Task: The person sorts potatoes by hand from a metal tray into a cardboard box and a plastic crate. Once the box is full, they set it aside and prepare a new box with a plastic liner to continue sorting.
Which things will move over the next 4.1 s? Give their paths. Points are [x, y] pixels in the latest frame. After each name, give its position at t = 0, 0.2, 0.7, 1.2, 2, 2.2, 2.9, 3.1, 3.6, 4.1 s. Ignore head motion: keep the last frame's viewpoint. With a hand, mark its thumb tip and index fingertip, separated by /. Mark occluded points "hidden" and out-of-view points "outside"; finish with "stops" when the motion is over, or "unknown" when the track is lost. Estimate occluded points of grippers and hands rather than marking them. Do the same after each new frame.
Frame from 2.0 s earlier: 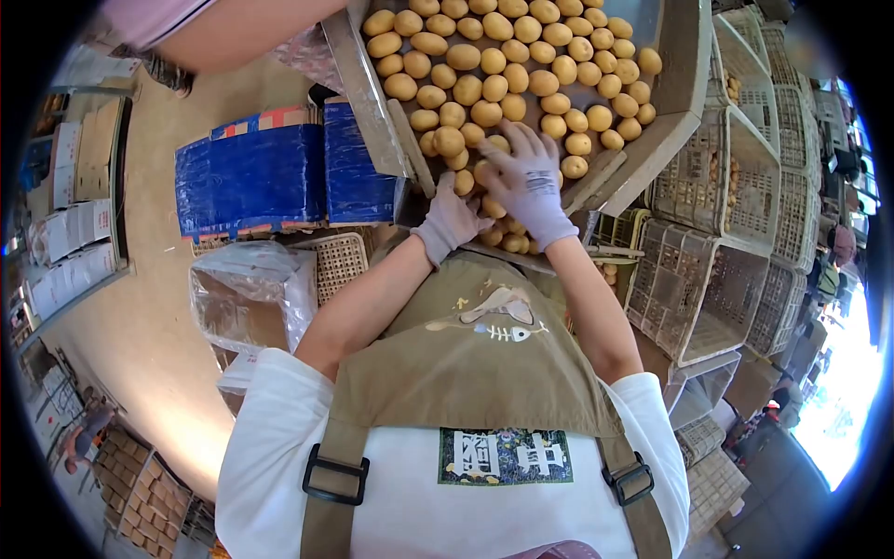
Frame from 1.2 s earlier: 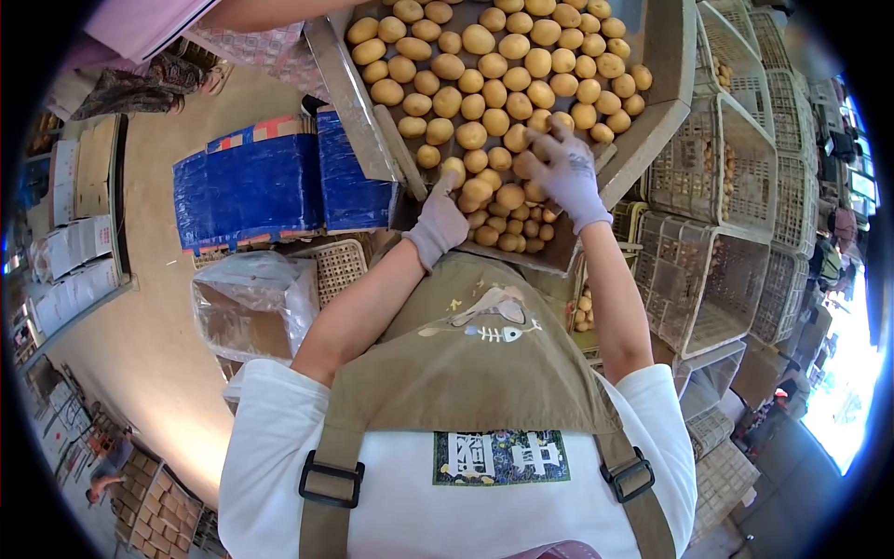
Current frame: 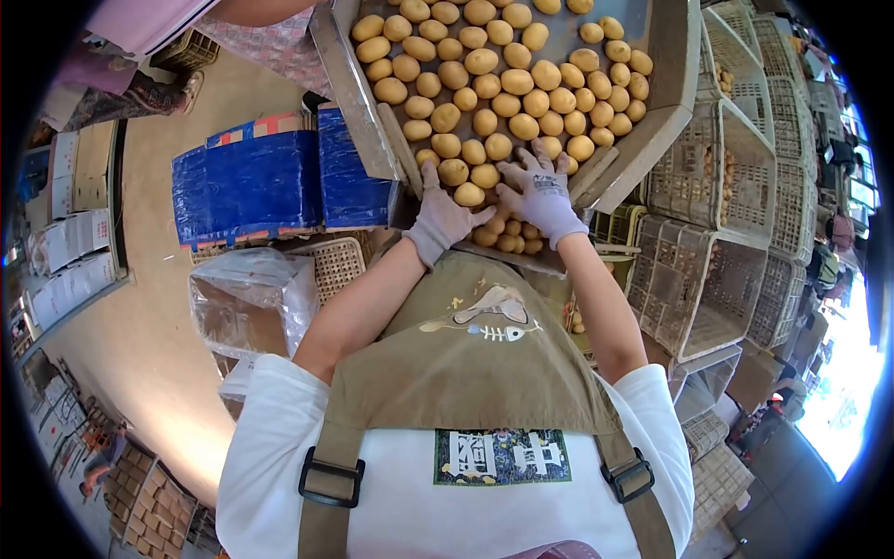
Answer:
left hand: [431, 159]/[475, 161] [423, 161]/[484, 176] [421, 158]/[481, 162] [420, 157]/[483, 163] [423, 153]/[485, 161] [426, 153]/[485, 154] [503, 209]/[497, 169] [453, 165]/[476, 158] [457, 176]/[486, 152] [489, 191]/[490, 158]
right hand: [502, 188]/[503, 169] [481, 131]/[472, 110] [502, 127]/[497, 99] [574, 72]/[568, 46] [652, 89]/[661, 71] [626, 34]/[633, 34] [516, 157]/[514, 116] [533, 151]/[536, 119] [518, 228]/[517, 190] [517, 227]/[517, 190]

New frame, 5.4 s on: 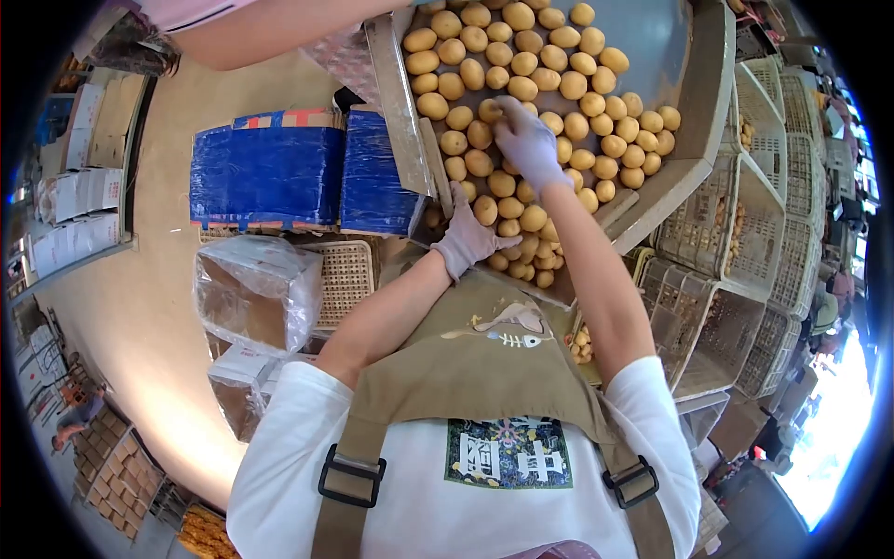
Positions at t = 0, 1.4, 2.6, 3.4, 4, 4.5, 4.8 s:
left hand: [450, 179]/[499, 188] [486, 197]/[505, 190] [464, 173]/[508, 189] [453, 178]/[499, 193] [510, 230]/[491, 190] [457, 175]/[493, 186] [459, 175]/[503, 180]
right hand: [503, 124]/[500, 110] [442, 139]/[439, 129] [572, 374]/[591, 364] [569, 250]/[580, 220] [562, 186]/[569, 162] [546, 192]/[555, 158] [558, 174]/[573, 139]

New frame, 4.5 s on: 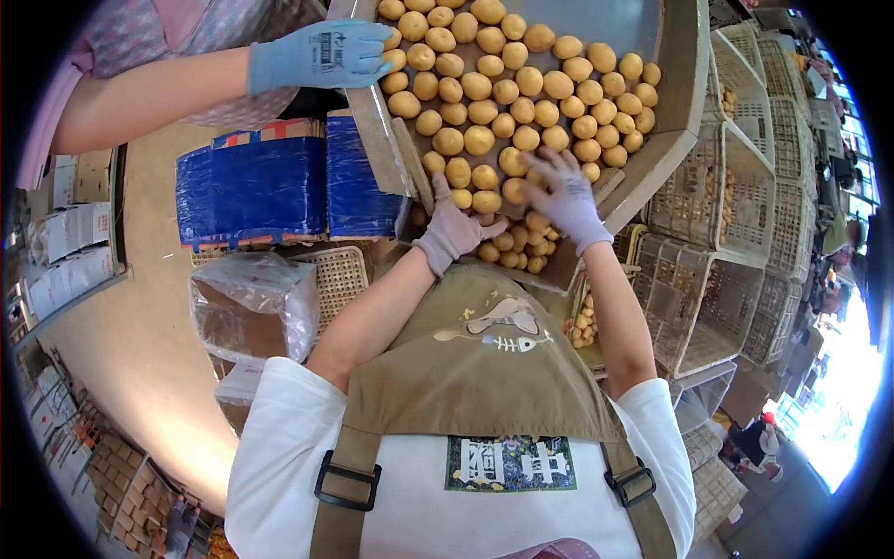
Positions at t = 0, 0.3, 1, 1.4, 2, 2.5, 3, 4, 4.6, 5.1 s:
left hand: [438, 171]/[476, 178] [440, 171]/[485, 171] [442, 170]/[491, 173] [502, 206]/[504, 174] [436, 170]/[483, 175] [448, 171]/[486, 172] [434, 174]/[483, 175] [442, 176]/[483, 177] [441, 174]/[481, 172] [448, 172]/[491, 169]
right hand: [529, 179]/[535, 143] [539, 160]/[552, 122] [498, 99]/[488, 76] [593, 184]/[602, 160] [506, 203]/[506, 160] [526, 186]/[529, 151] [527, 178]/[532, 144] [527, 190]/[525, 165] [613, 169]/[626, 151] [565, 219]/[571, 184]

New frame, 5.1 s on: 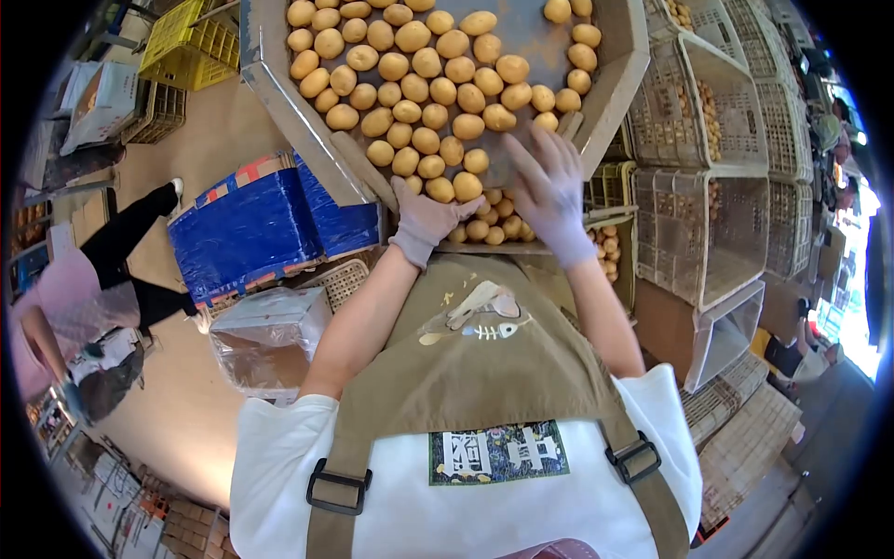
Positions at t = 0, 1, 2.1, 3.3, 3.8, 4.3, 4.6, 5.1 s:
cardboard box of potatoes: [489, 224] [451, 235] [410, 208] [327, 180] [295, 192] [274, 198] stops
left hand: [403, 166]/[446, 149] [368, 243]/[354, 245] [364, 209]/[360, 215] [282, 253]/[284, 262] [225, 240]/[224, 247] [208, 256]/[206, 262] [258, 329]/[240, 338] [281, 316]/[288, 321]
right hand: [525, 177]/[516, 141] [421, 205]/[396, 187] [425, 203]/[405, 185] stops

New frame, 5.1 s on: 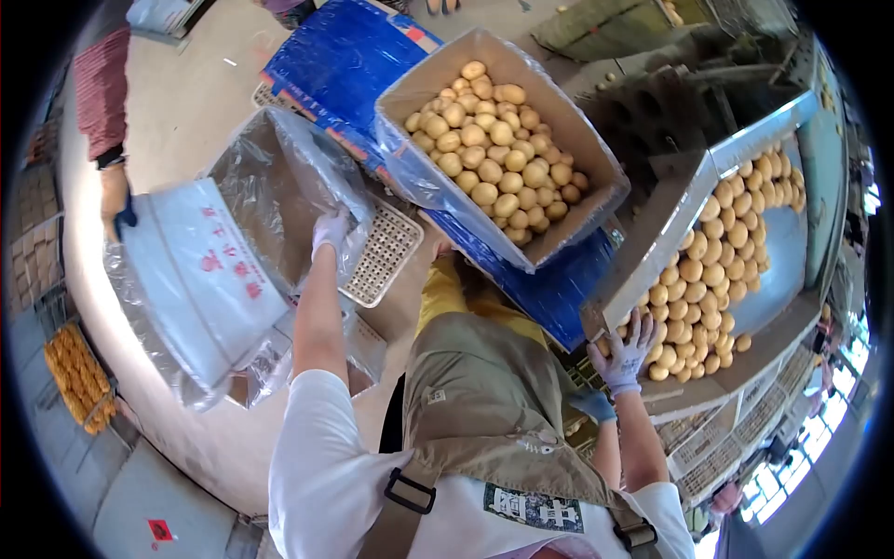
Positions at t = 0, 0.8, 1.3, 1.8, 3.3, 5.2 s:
cardboard box with loose clear plastic liner: [291, 196] [326, 254] [351, 297] [509, 309] [555, 352] [555, 352]
oblong yellow potato: hidden hidden hidden hidden [627, 375] [656, 390]
left hand: [347, 209]/[338, 214] [336, 299]/[326, 292] [366, 410]/[349, 405] [485, 394]/[486, 380] [612, 305]/[628, 334] [599, 318]/[625, 337]
right hand: [592, 344]/[606, 325] [593, 347]/[606, 323] [604, 352]/[617, 328] [606, 354]/[619, 333] [608, 388]/[622, 373] [649, 397]/[665, 379]

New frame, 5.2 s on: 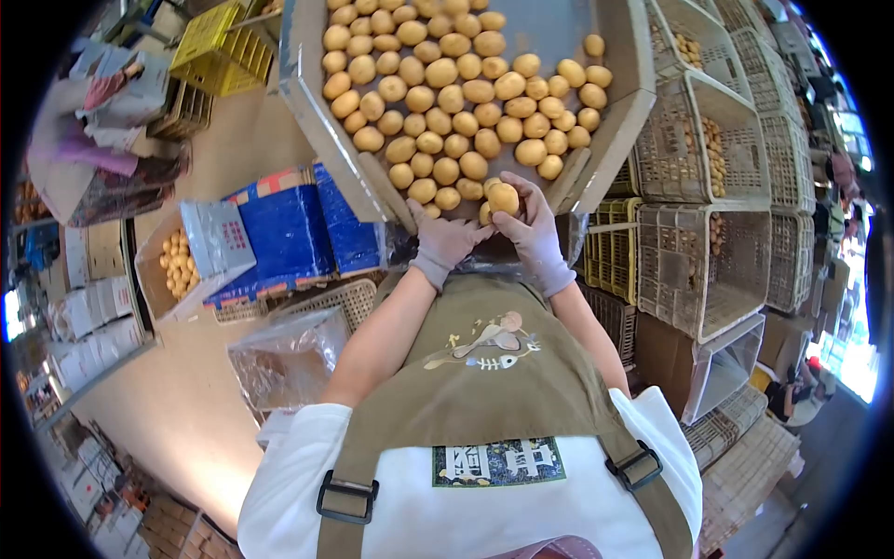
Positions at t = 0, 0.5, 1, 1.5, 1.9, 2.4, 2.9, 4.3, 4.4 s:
oblong yellow potato: [503, 198] [670, 168] hidden hidden hidden hidden hidden hidden hidden
left hand: [430, 210]/[471, 191] [408, 193]/[472, 187] [406, 197]/[468, 196] [409, 202]/[455, 198] [415, 203]/[451, 193] [414, 203]/[456, 198] [436, 210]/[449, 206] [408, 196]/[456, 191] [407, 198]/[455, 191]
right hand: [494, 215]/[503, 180] [649, 171]/[685, 135] [590, 143]/[591, 103] [511, 179]/[510, 156] [479, 223]/[469, 183] [484, 227]/[469, 189] [508, 156]/[512, 128] [501, 130]/[513, 104] [504, 131]/[519, 109]

